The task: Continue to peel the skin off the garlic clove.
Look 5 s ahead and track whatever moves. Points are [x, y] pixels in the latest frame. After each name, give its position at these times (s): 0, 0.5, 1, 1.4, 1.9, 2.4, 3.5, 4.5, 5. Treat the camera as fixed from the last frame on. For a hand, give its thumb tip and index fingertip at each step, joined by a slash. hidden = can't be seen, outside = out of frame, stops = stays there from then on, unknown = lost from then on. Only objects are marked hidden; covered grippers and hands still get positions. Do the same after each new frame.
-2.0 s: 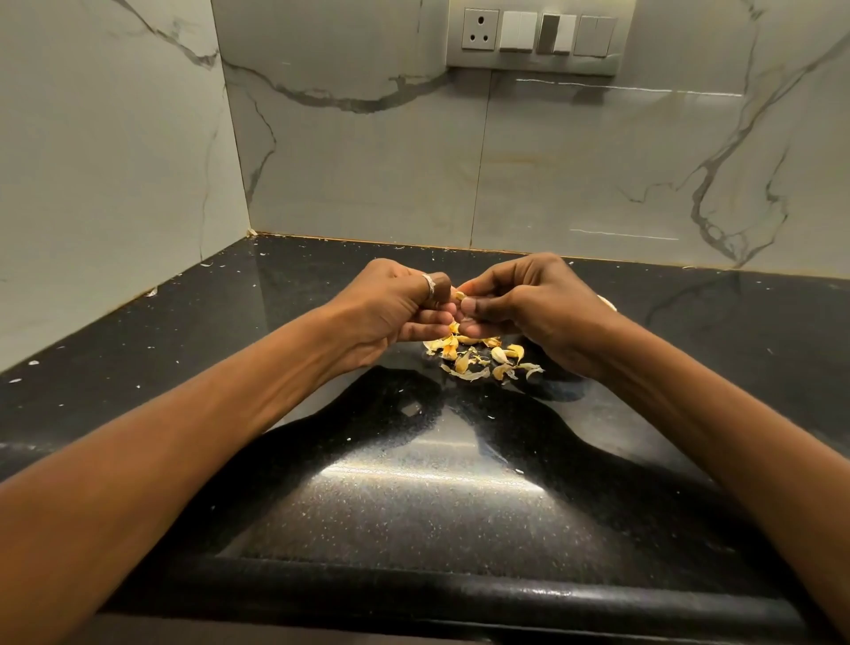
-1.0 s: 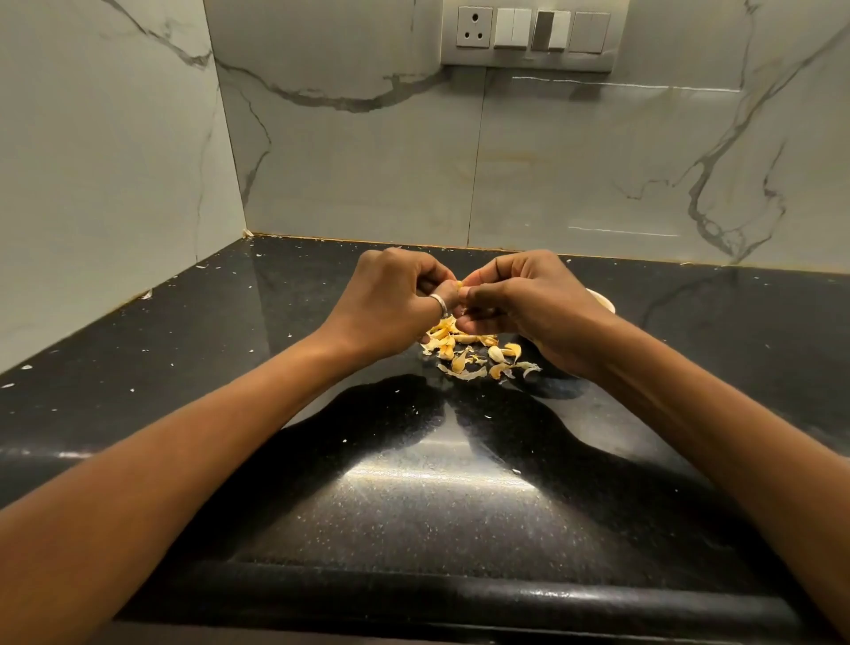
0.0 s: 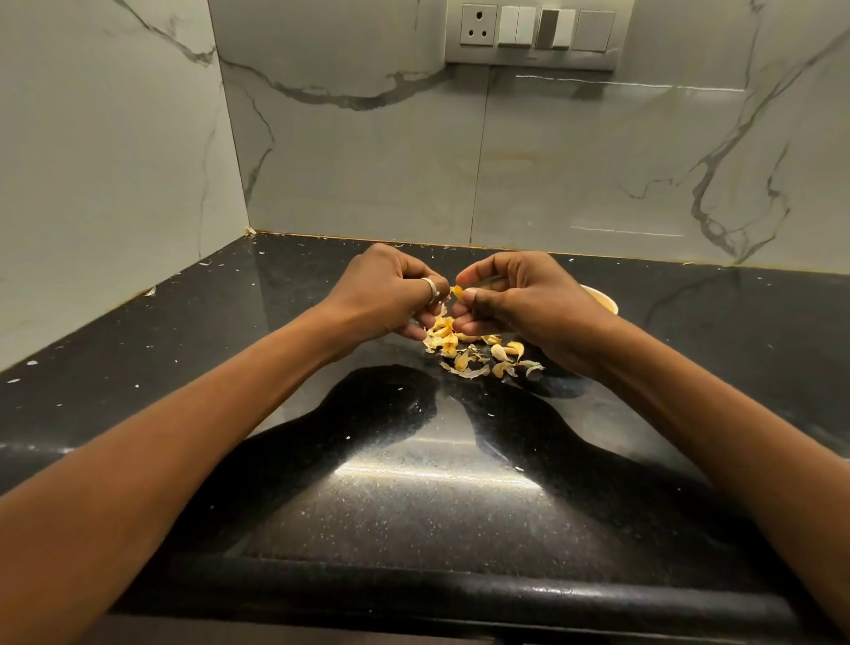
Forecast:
left hand: [439, 284]/[446, 296] [442, 290]/[445, 307] [437, 282]/[431, 312] [453, 285]/[455, 291] [457, 293]/[449, 298] [456, 289]/[444, 297] [459, 289]/[455, 285] [468, 300]/[449, 295] [460, 288]/[461, 280]
right hand: [472, 298]/[460, 289] [475, 289]/[454, 278] [479, 287]/[465, 282] [466, 294]/[458, 285] [460, 305]/[456, 298] [457, 297]/[453, 292] [471, 277]/[463, 278] [472, 273]/[468, 277] [470, 266]/[470, 290]

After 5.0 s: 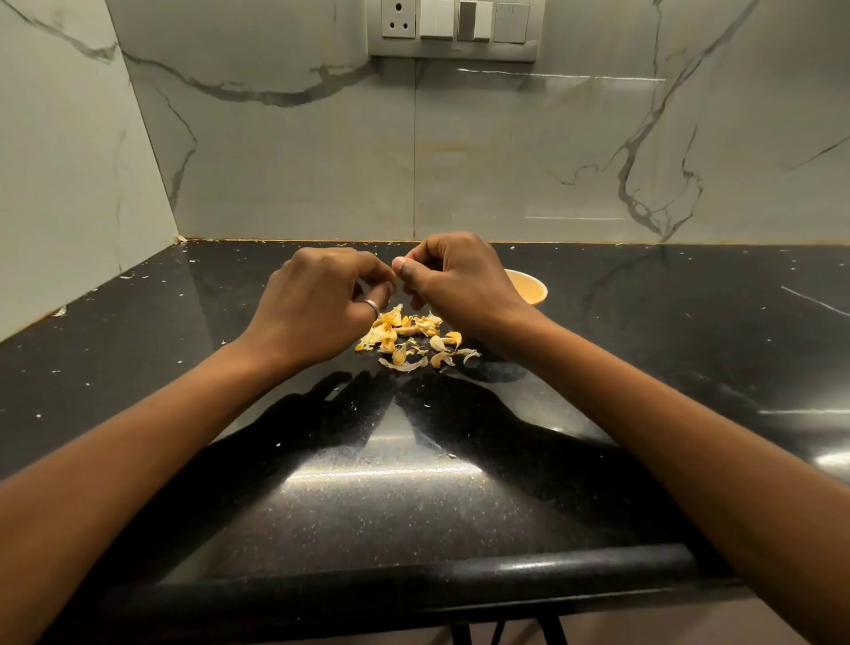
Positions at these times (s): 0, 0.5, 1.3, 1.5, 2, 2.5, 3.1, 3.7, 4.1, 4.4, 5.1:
left hand: [392, 282]/[393, 274] [385, 274]/[381, 276] [383, 278]/[383, 280] [385, 273]/[386, 273] [385, 263]/[383, 258] [387, 265]/[381, 271] [375, 266]/[377, 279] [387, 271]/[384, 273] [376, 270]/[379, 275] [387, 269]/[383, 272] [373, 267]/[378, 283]
right hand: [399, 259]/[402, 284] [395, 257]/[398, 283] [400, 264]/[400, 293] [406, 254]/[402, 284] [408, 255]/[405, 286] [393, 273]/[391, 282] [405, 275]/[391, 274] [401, 279]/[389, 276] [398, 279]/[382, 272] [397, 274]/[385, 270] [409, 266]/[401, 257]

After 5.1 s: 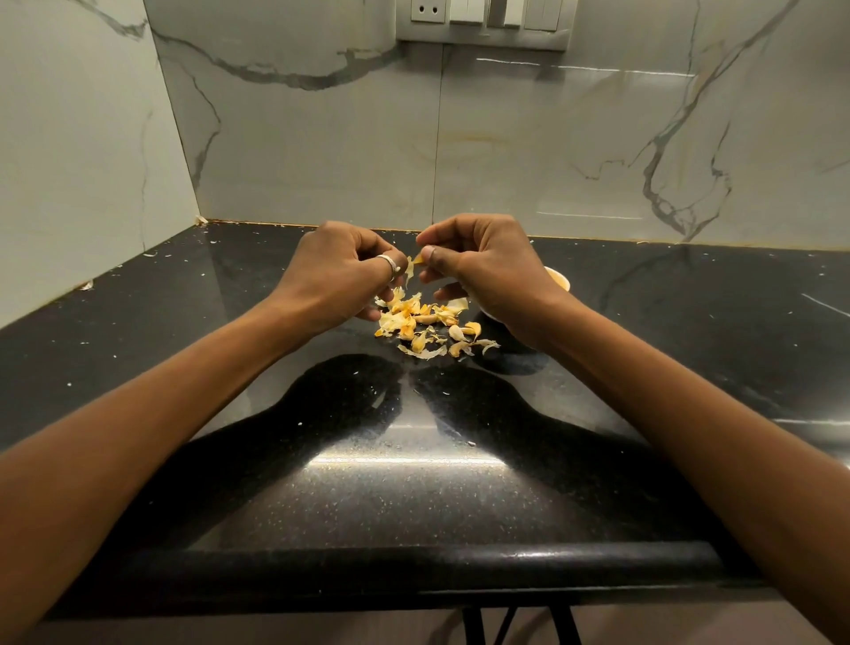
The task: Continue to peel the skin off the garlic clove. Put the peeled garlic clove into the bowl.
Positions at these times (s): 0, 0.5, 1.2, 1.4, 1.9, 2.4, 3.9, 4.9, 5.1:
small yellowish garlic clove: [417, 259] [443, 240] hidden hidden hidden hidden hidden hidden hidden
left hand: [396, 254]/[400, 270] [417, 277]/[412, 277] [371, 284]/[392, 284] [381, 280]/[393, 285] [391, 274]/[398, 271] [393, 275]/[399, 275] [407, 291]/[415, 275] [396, 290]/[409, 287] [397, 292]/[407, 288]
right hand: [432, 254]/[424, 245] [453, 228]/[441, 221] [499, 252]/[487, 251] [433, 290]/[419, 288] [427, 309]/[413, 295] [419, 311]/[412, 306] [420, 274]/[406, 259] [412, 269]/[406, 267] [412, 269]/[405, 268]

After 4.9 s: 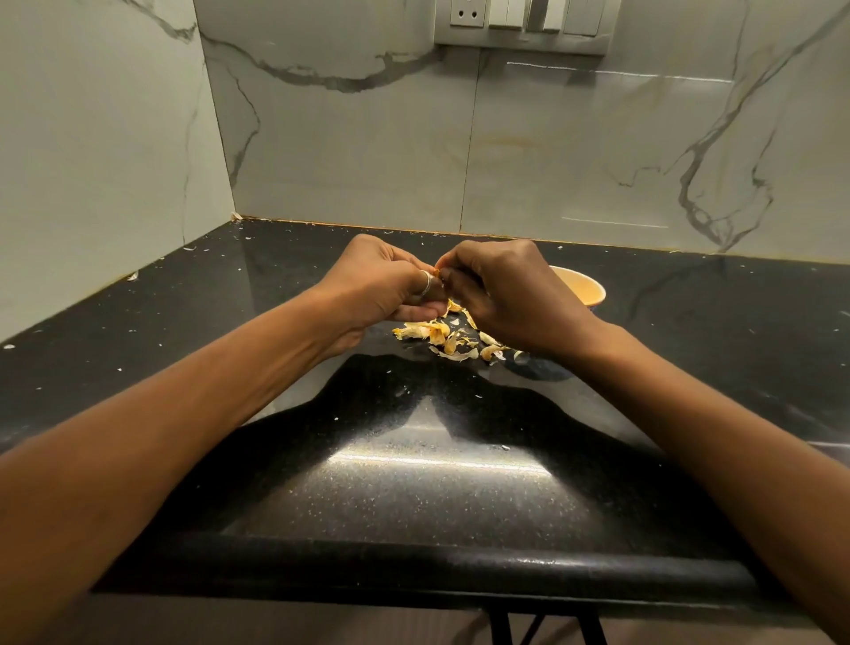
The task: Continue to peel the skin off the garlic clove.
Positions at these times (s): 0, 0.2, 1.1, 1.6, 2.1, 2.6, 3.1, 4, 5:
small yellowish garlic clove: [436, 273] [436, 273] [443, 272] [441, 262] [448, 270] [451, 254] [440, 245] [445, 248] [451, 257]
left hand: [430, 291]/[443, 289] [431, 293]/[442, 289] [431, 295]/[440, 291] [443, 283]/[446, 279] [439, 293]/[451, 287] [447, 272]/[454, 267] [434, 257]/[446, 259] [442, 260]/[451, 256] [447, 271]/[449, 268]
right hand: [447, 271]/[441, 268] [447, 271]/[439, 269] [458, 265]/[442, 273] [457, 265]/[443, 264] [460, 264]/[449, 267] [465, 260]/[454, 270] [470, 262]/[460, 280] [467, 269]/[452, 267] [462, 253]/[455, 260]

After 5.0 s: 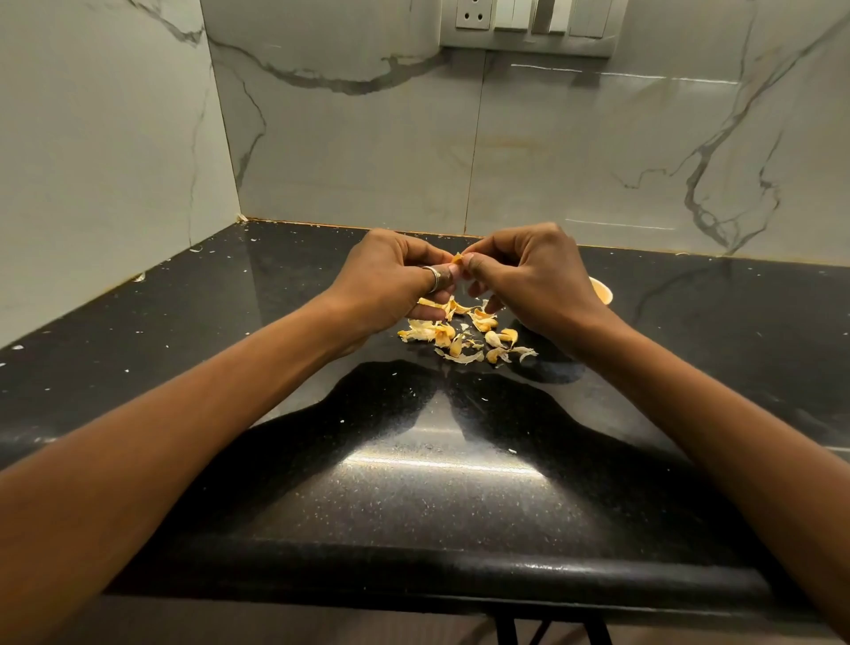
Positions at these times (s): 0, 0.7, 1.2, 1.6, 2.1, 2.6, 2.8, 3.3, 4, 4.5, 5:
small yellowish garlic clove: [457, 259] [456, 275] [462, 264] [465, 255] [467, 247] [455, 224] [455, 229] [462, 239] [434, 226] [444, 238] [450, 243]
left hand: [453, 273]/[455, 270] [451, 281]/[455, 281] [453, 277]/[464, 274] [454, 270]/[469, 268] [457, 259]/[463, 247] [444, 239]/[454, 227] [446, 242]/[456, 232] [452, 251]/[461, 241] [437, 234]/[449, 232] [443, 250]/[457, 239] [448, 255]/[466, 245]
right hand: [468, 256]/[460, 262] [464, 268]/[458, 280] [468, 257]/[466, 269] [477, 253]/[470, 269] [481, 249]/[469, 270] [481, 258]/[470, 276] [482, 256]/[476, 273] [477, 246]/[471, 259] [468, 267]/[466, 282] [468, 287]/[466, 280] [465, 248]/[465, 265]

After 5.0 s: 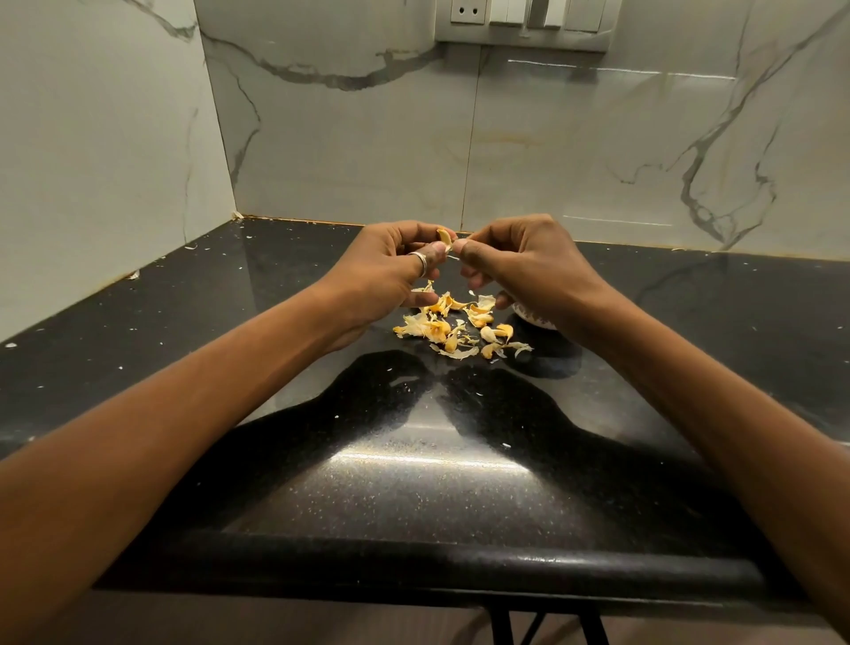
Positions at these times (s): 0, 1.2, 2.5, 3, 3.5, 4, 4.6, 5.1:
small yellowish garlic clove: [445, 238] [458, 249] [463, 253] [458, 259] [454, 263] [453, 265] [447, 267] [444, 267]
left hand: [442, 251]/[460, 241] [450, 261]/[456, 255] [452, 252]/[448, 247] [448, 258]/[452, 255] [449, 262]/[450, 262] [447, 264]/[450, 266] [440, 261]/[445, 274] [425, 255]/[430, 272]
right hand: [460, 243]/[460, 261] [460, 258]/[456, 248] [459, 265]/[466, 255] stops

